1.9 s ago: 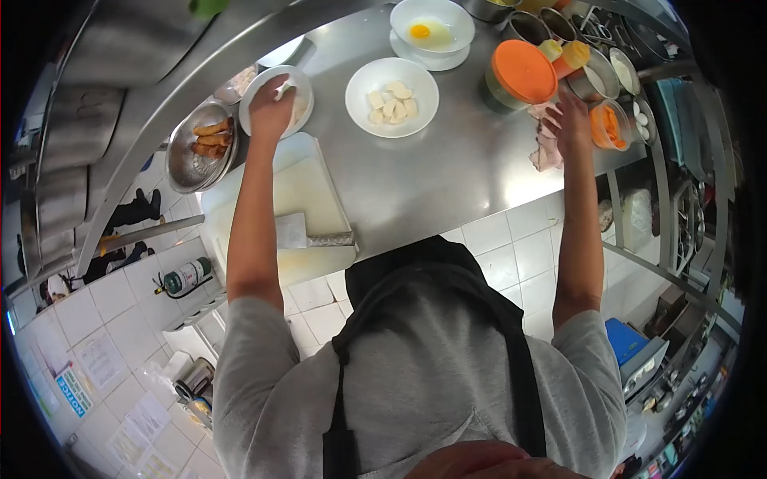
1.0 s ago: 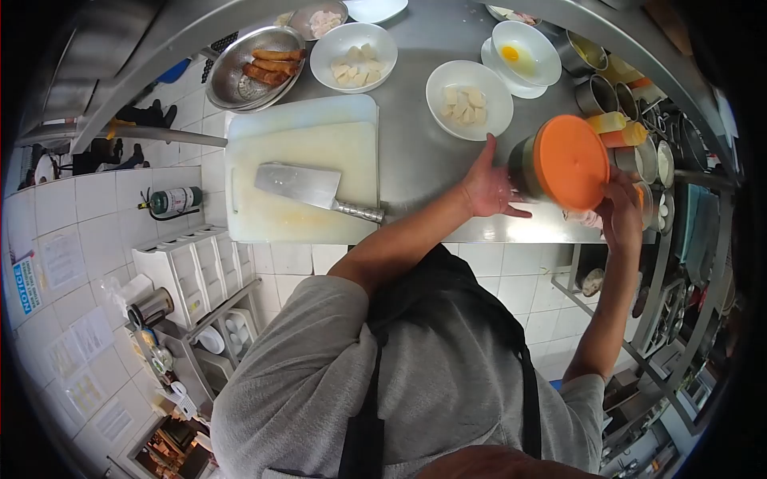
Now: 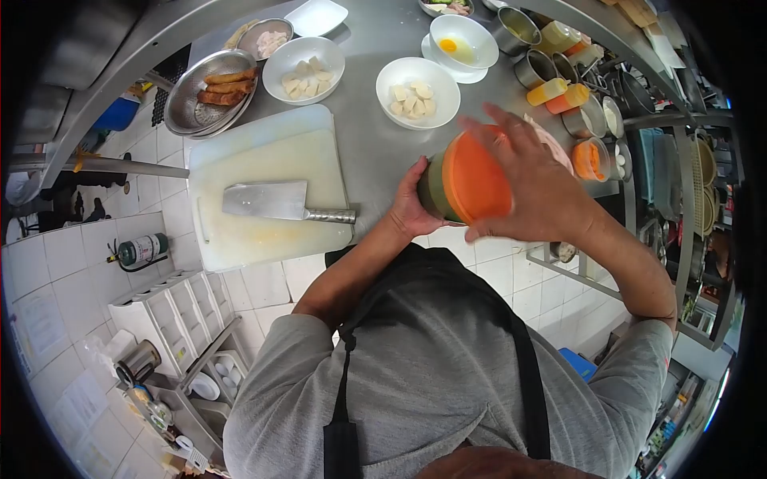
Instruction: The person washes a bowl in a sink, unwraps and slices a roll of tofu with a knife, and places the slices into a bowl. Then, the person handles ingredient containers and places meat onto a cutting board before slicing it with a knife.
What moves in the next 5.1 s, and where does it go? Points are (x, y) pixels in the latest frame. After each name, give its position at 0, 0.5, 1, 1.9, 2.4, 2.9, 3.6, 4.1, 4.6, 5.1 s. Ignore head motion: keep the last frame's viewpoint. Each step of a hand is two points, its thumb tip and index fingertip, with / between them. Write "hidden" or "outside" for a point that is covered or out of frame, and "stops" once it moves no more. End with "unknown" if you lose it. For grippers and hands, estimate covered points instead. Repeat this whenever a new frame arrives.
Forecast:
white bowl of tofu slices: (303, 71) (303, 71) (303, 71) (303, 71) (303, 71) (303, 71) (303, 71) (305, 68) (334, 55) (334, 55)
white bowl of tofu slices: (417, 93) (417, 93) (417, 93) (417, 93) (417, 93) (417, 93) (422, 75) stops
green plastic container: (448, 184) (451, 183) (465, 188) (464, 148) (400, 17) (390, 28) (391, 19) stops
round orange lid: (479, 177) (480, 173) (540, 144) (502, 100) stops
pink cloth: (550, 141) (550, 141) (550, 141) (550, 141) (550, 141) (550, 141) (550, 141) (550, 141) (550, 141) (471, 166)
left hand: (422, 153)/(467, 156) (428, 153)/(473, 154) (413, 163)/(455, 166) (406, 127)/(455, 128) (328, 188)/(384, 174) (285, 217)/(329, 186) (394, 90)/(398, 100) (297, 91)/(267, 90) (331, 101)/(308, 94) (383, 205)/(382, 185)
right hand: (482, 216)/(469, 124) (469, 225)/(465, 129) (580, 146)/(536, 109) (499, 145)/(504, 151) (436, 3)/(437, 7) (422, 20)/(424, 32) (483, 63)/(470, 73) (440, 89)/(446, 91) (496, 112)/(500, 106) (467, 157)/(468, 154)

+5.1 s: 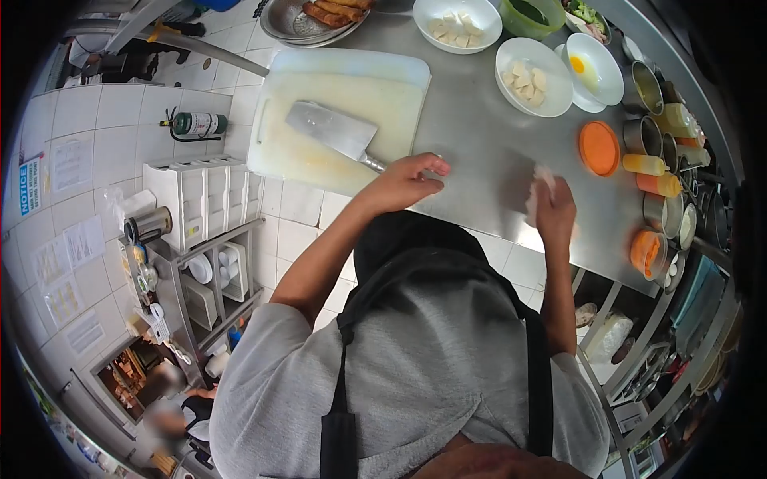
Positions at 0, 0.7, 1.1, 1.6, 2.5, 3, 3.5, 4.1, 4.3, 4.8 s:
pink cloth: (541, 195) (475, 132) (438, 160) (263, 139) (280, 111) (315, 147) (421, 166) (599, 239) (599, 239) hidden
steel cleaver: (342, 134) (342, 134) (334, 137) (308, 157) (236, 181) (263, 143) (291, 117) stops
bunch of fried meat strips: (337, 10) (337, 10) (337, 10) (337, 10) (337, 10) (337, 10) (337, 10) (337, 10) (337, 10) (304, 6)
left hand: (440, 186)/(448, 167) (414, 174)/(416, 141) (391, 193)/(383, 178) (306, 204)/(290, 186) (236, 222)/(235, 212) (246, 194)/(246, 176) (269, 162)/(264, 139) (253, 162)/(231, 141) (243, 185)/(221, 169) (268, 268)/(260, 265)
right hand: (541, 184)/(543, 181) (470, 123)/(480, 109) (437, 161)/(438, 146) (297, 153)/(294, 148) (299, 107)/(298, 96) (314, 161)/(309, 160) (426, 182)/(432, 162) (607, 156)/(629, 147) (370, 44)/(382, 4) (304, 18)/outside

